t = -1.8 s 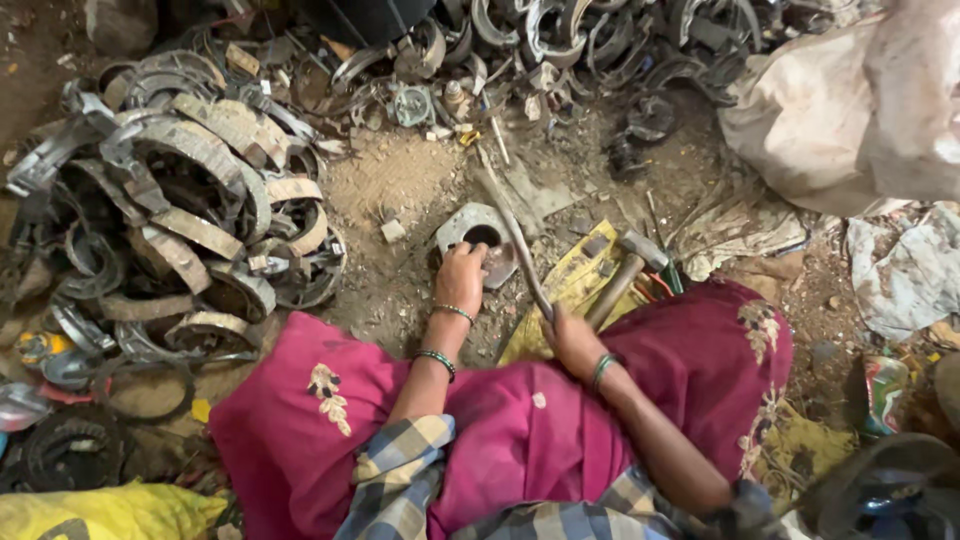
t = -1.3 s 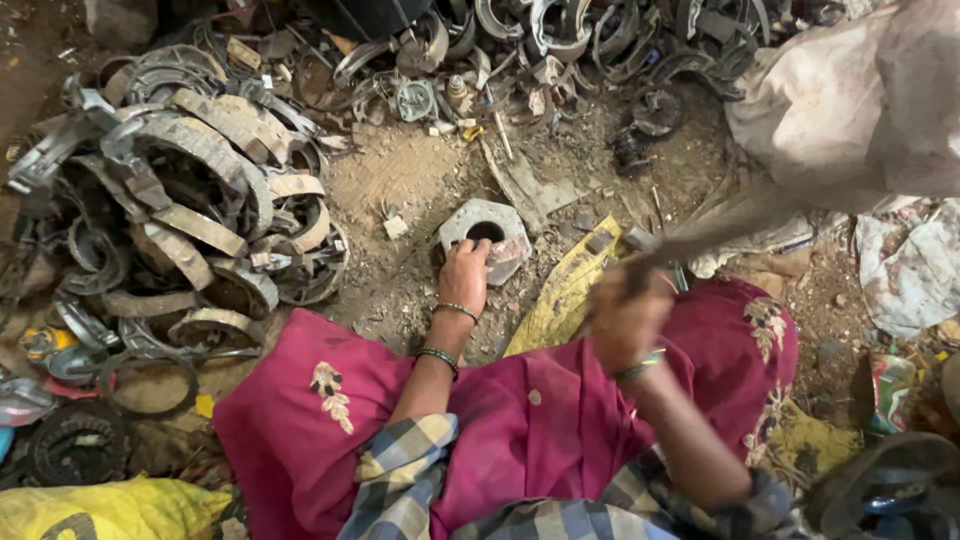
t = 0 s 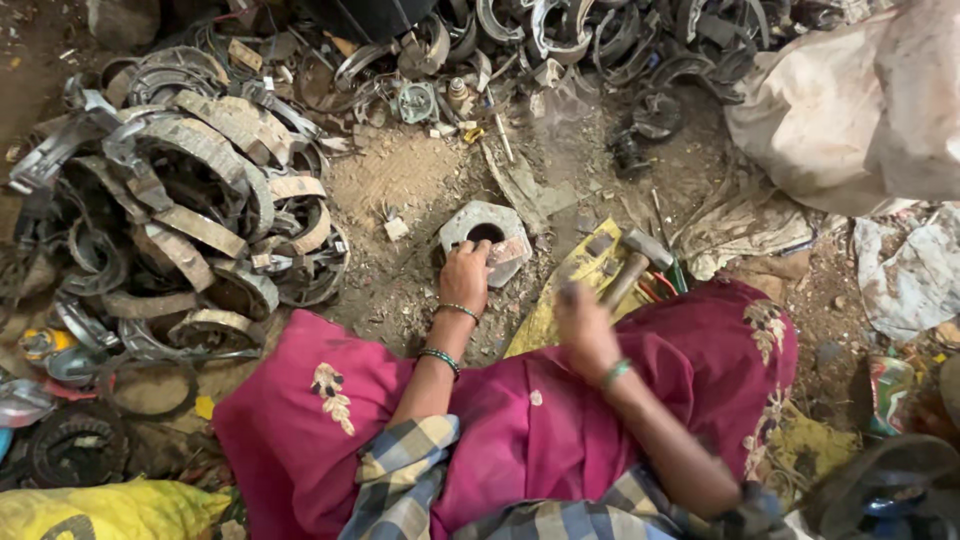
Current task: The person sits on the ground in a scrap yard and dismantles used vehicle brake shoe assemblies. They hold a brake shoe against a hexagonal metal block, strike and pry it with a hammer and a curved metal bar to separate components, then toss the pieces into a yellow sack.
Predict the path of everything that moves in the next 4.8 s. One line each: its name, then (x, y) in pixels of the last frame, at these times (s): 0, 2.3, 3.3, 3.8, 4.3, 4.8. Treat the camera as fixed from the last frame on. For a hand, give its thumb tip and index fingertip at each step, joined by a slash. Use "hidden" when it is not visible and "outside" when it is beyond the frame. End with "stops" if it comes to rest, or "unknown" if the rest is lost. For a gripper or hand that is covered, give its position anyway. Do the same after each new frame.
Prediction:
long curved metal bar: (569, 225) (536, 230) (539, 240) stops
worn metal brake shoe: (502, 252) (160, 161) hidden hidden hidden hidden
left hand: (490, 266)/(486, 253) (255, 180)/(224, 169) (474, 272)/(465, 255) stops
right hand: (565, 300)/(571, 298) (543, 289)/(556, 259) (605, 263)/(604, 257) (588, 266)/(599, 239) (560, 250)/(573, 213) (563, 262)/(571, 225)

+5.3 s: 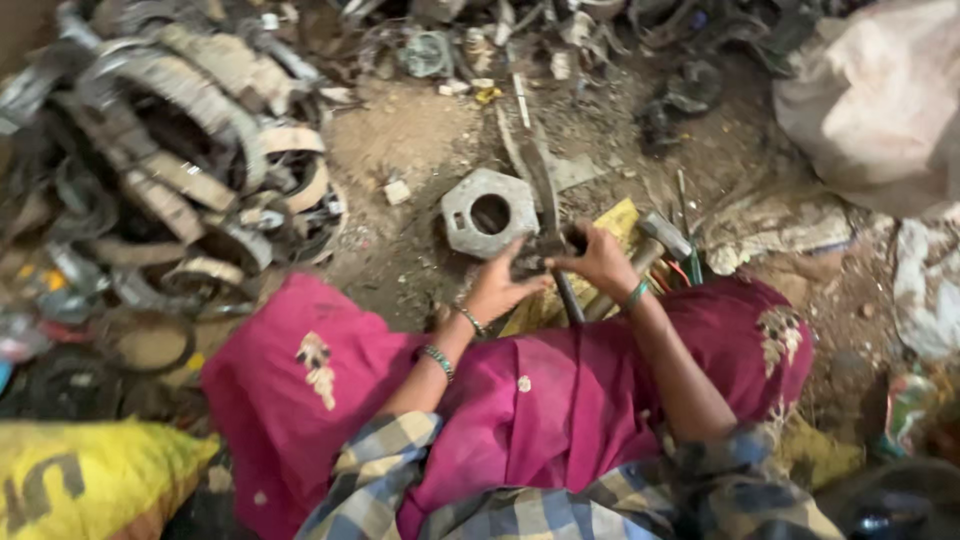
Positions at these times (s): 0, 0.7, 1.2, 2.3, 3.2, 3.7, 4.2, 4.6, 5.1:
grey curved brake shoe: hidden hidden hidden hidden (571, 27) (596, 78) (595, 169) (630, 186) (630, 186)
small dark lining fragments: (534, 261) (381, 169) hidden hidden hidden hidden hidden hidden hidden
left hand: (552, 278)/(530, 232) (397, 159)/(405, 145) outside (458, 216)/(429, 202) (485, 220)/(462, 201) (485, 219)/(476, 206) (493, 224)/(480, 210) (493, 218)/(478, 202) (498, 223)/(485, 207)
right hand: (550, 262)/(567, 240) (592, 211)/(597, 192) (573, 229)/(572, 207) (558, 282)/(561, 262) (577, 23)/(593, 18) (625, 123)/(627, 117) (673, 188)/(662, 178) (691, 183)/(715, 177) (598, 98)/(622, 73)

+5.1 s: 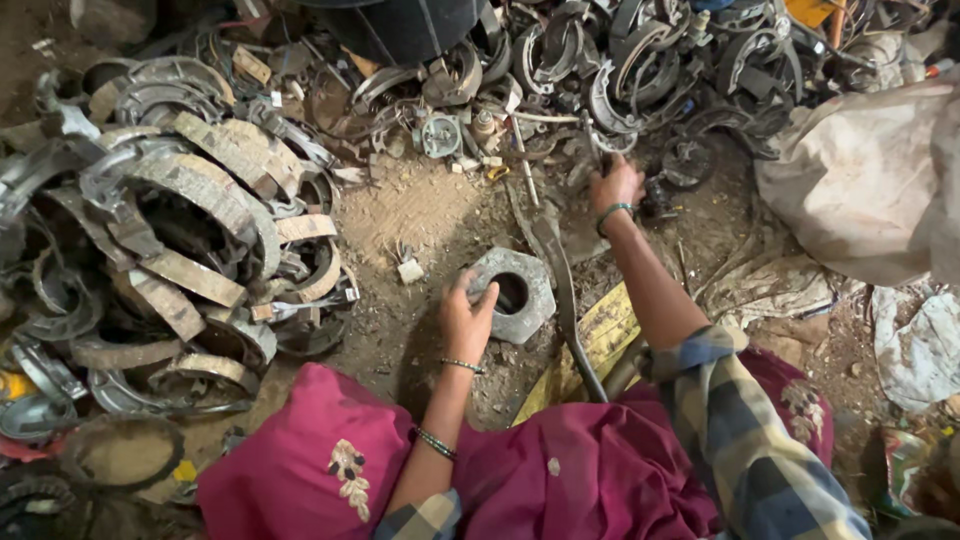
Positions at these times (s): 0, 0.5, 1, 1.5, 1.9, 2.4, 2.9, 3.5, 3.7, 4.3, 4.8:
bunch of dark clutch plate rings: hidden (600, 183) (666, 199) (573, 215) (658, 198) (624, 293) (589, 290) (576, 331) (594, 309) (614, 304) (612, 307)
bent brown strip: hidden hidden hidden hidden (589, 195) (565, 345) (526, 289) (479, 263) (484, 262) (486, 145) (498, 146)
silver curved brake shoe: (610, 145) (648, 170) (644, 179) (640, 189) stops
left hand: (496, 286)/(481, 270) (497, 283)/(482, 268) (495, 287)/(486, 273) (501, 289)/(491, 273) (500, 286)/(490, 272) (540, 313)/(543, 286) (505, 306)/(514, 300) (442, 293)/(453, 291) (443, 289)/(453, 286) (450, 151)/(451, 161) (475, 157)/(469, 150)
right hand: (588, 165)/(608, 143) (616, 200)/(624, 201) (685, 224)/(689, 221) (544, 236)/(570, 209) (666, 208)/(682, 192) (669, 296)/(668, 276) (619, 302)/(621, 283) (591, 342)/(586, 324) (621, 309)/(619, 289) (629, 307)/(638, 284) (625, 313)/(634, 290)

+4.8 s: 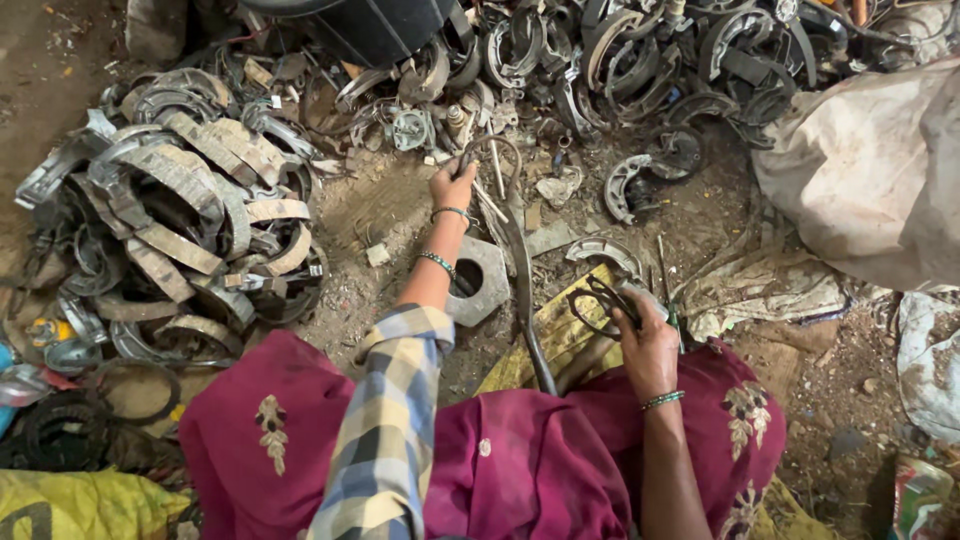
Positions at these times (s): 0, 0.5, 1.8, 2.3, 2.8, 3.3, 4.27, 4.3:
bunch of dark clutch plate rings: (603, 305) (602, 296) (615, 266) (617, 269) (608, 266) (534, 306) (56, 418) (55, 429)
bent brown strip: (502, 143) (464, 200) outside (482, 426) hidden hidden hidden hidden
left hand: (478, 153)/(475, 147) (428, 220)/(420, 208) outside (453, 376)/(466, 350) outside (496, 328)/(485, 260) (109, 325)/(150, 331) (121, 324)/(158, 330)
right hand: (616, 310)/(626, 288) (613, 289)/(624, 272) (627, 233)/(634, 219) (624, 235)/(637, 222) (619, 243)/(631, 234) (562, 281)/(561, 263) (569, 297)/(569, 273) (569, 297)/(569, 273)

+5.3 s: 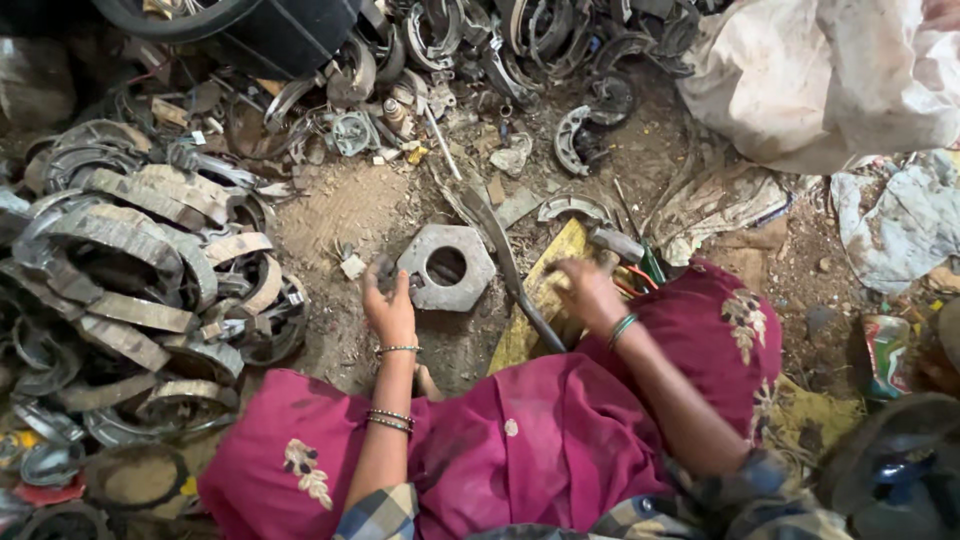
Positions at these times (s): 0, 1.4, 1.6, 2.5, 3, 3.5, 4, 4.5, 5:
long curved metal bar: (507, 267) (625, 188) (611, 192) (592, 217) stops
wooden-handled hammer: (603, 266) (603, 266) (603, 266) (603, 266) (606, 267) (604, 269) (594, 288) (567, 268) (516, 272)
grey curved brake shoe: (574, 206) (574, 206) (574, 206) (500, 262) (454, 249) (466, 243) (477, 246) stops
left hand: (401, 271)/(384, 257) (410, 283)/(401, 269) (415, 277)/(405, 265) (485, 277)/(490, 267) (475, 267)/(461, 242) (471, 279)/(484, 257) (489, 283)/(480, 254) (481, 281)/(474, 259) (473, 279)/(477, 275)
right hand: (551, 287)/(550, 275) (628, 205)/(639, 194) (624, 199)/(634, 190) (524, 269)/(514, 241) (599, 266)/(612, 251) (584, 267)/(587, 273) (603, 237)/(594, 250) (560, 272)/(568, 260) (518, 286)/(534, 260)

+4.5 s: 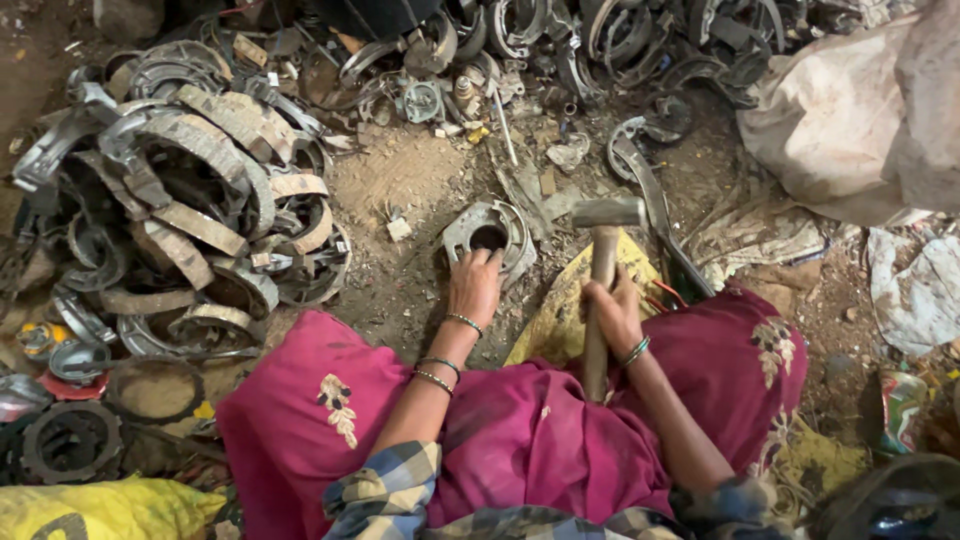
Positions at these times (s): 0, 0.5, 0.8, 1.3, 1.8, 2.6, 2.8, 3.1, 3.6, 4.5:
wooden-handled hammer: (603, 270) (551, 266) (586, 268) (549, 265) (787, 206) (815, 205) (564, 249) (639, 222) (555, 254) (618, 236)
right hand: (585, 279)/(594, 269) (541, 286)/(560, 264) (568, 286)/(594, 254) (543, 279)/(563, 248) (679, 227)/(726, 207) (713, 218)/(767, 195) (570, 257)/(589, 236) (611, 246)/(647, 214) (549, 268)/(564, 255) (594, 263)/(615, 245)

